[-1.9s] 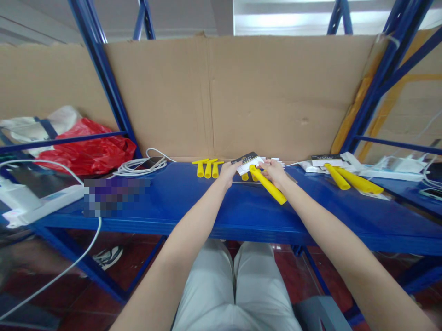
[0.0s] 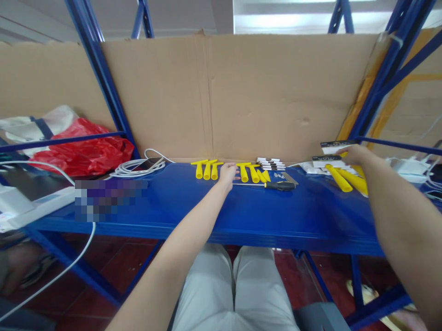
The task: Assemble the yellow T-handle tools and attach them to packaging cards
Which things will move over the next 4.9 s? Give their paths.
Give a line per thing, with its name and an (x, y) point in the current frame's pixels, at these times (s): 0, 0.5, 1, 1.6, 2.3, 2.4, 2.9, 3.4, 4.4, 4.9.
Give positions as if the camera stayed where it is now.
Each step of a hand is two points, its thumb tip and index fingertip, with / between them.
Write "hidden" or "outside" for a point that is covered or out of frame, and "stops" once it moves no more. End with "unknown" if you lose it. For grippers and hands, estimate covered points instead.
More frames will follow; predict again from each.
yellow T-handle scraper: (244, 172) (244, 172) (243, 172) (234, 172) (269, 160) (270, 161) (243, 176) (241, 176) stops
left hand: (237, 168)/(237, 163) (240, 169)/(241, 166) (246, 180)/(248, 175) (237, 173)/(228, 169) (258, 173)/(260, 162) (258, 175)/(260, 163) (249, 174)/(250, 166) (248, 173)/(245, 170) (249, 176)/(245, 175) (249, 176)/(245, 175)

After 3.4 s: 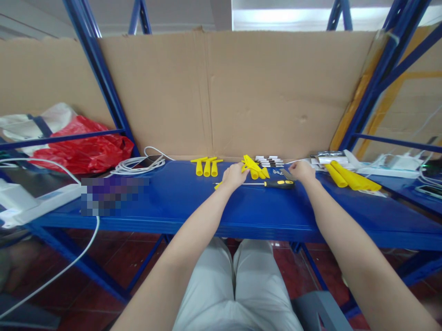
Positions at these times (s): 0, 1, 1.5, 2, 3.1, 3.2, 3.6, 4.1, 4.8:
metal scraper blade: hidden (286, 174) hidden hidden (257, 165) (256, 165) (256, 167) stops
left hand: (247, 170)/(244, 167) (248, 173)/(244, 172) (248, 173)/(244, 172) (248, 173)/(243, 171) (250, 172)/(247, 168) (250, 172)/(247, 168) (250, 174)/(248, 168) (249, 174)/(254, 167) (250, 174)/(257, 166)

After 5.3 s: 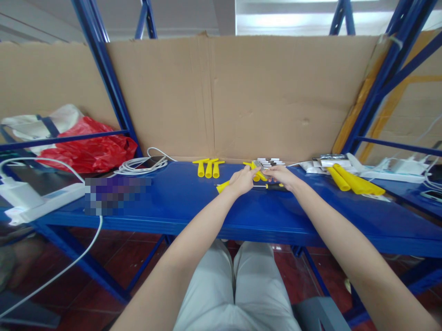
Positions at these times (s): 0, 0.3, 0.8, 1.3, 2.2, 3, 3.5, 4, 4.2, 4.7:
yellow plastic clamp plate: hidden hidden hidden hidden hidden (277, 156) (278, 165) (271, 158) (268, 160) (259, 169)
left hand: (252, 176)/(260, 168) (251, 176)/(260, 168) (253, 177)/(261, 169) (251, 175)/(257, 167) (252, 176)/(257, 167) (252, 177)/(257, 168) (252, 177)/(257, 167) (252, 177)/(257, 166) (252, 177)/(256, 162) (253, 177)/(254, 161)
right hand: (260, 172)/(264, 176) (261, 171)/(265, 176) (259, 172)/(265, 175) (267, 169)/(266, 173) (268, 177)/(271, 174) (287, 152)/(283, 153) (275, 163)/(272, 159) (271, 159)/(271, 158) (264, 159)/(270, 160) (258, 165)/(261, 167)

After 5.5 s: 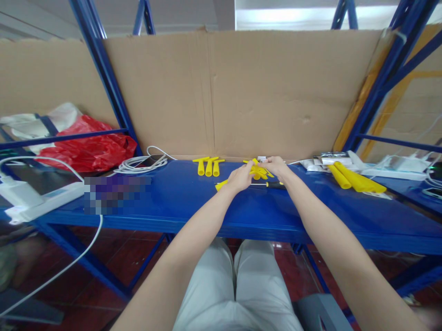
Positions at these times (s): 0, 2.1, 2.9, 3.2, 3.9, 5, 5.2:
yellow plastic clamp plate: (258, 167) (264, 176) (264, 175) (264, 176) (263, 177) (263, 172) (259, 169)
left hand: (252, 175)/(254, 166) (257, 178)/(262, 174) (256, 179)/(261, 175) (256, 180)/(260, 175) (255, 180)/(260, 177) (253, 175)/(259, 171) (251, 175)/(255, 170)
right hand: (253, 165)/(262, 168) (277, 173)/(274, 172) (276, 178)/(276, 177) (272, 170)/(272, 171) (261, 170)/(261, 171) (259, 167)/(259, 165) (256, 170)/(258, 170)

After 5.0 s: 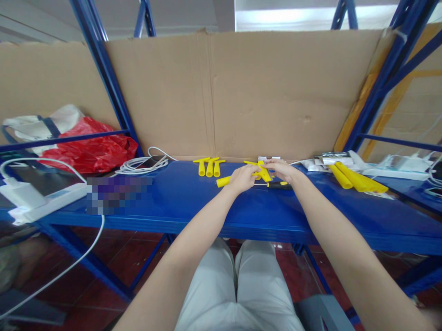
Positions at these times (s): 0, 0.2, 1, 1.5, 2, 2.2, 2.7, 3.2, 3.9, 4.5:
yellow T-handle scraper: (244, 177) (243, 176) (238, 173) (231, 158) (237, 184) stops
yellow plastic clamp plate: (264, 172) (260, 169) (253, 163) (235, 144) (244, 163) (246, 163) stops
left hand: (254, 176)/(260, 171) (252, 175)/(256, 170) (246, 170)/(251, 159) (237, 152)/(239, 152) (249, 172)/(247, 170) (249, 173)/(249, 171) (250, 173)/(249, 171) (250, 172)/(250, 171) stops
right hand: (260, 167)/(260, 165) (258, 170)/(259, 170) (263, 160)/(262, 163) (284, 173)/(282, 173) (282, 175)/(282, 176) (284, 177)/(282, 178) (283, 177)/(281, 179) (284, 177)/(282, 179) (257, 169)/(259, 164) (257, 169)/(258, 163)

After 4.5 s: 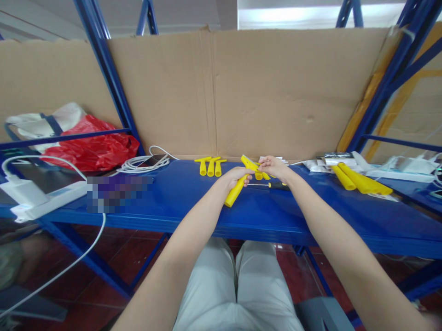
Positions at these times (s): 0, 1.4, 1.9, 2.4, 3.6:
yellow plastic clamp plate: (250, 163) (251, 162) (251, 161) (245, 164) (236, 166)
black and yellow screwdriver: (277, 185) (277, 185) (277, 185) (277, 185) (306, 153)
left hand: (254, 173)/(255, 171) (255, 171)/(256, 169) (255, 171)/(256, 169) (249, 170)/(248, 168) (241, 171)/(240, 169)
right hand: (259, 169)/(259, 163) (259, 168)/(258, 160) (259, 168)/(258, 160) (263, 167)/(267, 169) (313, 136)/(321, 143)

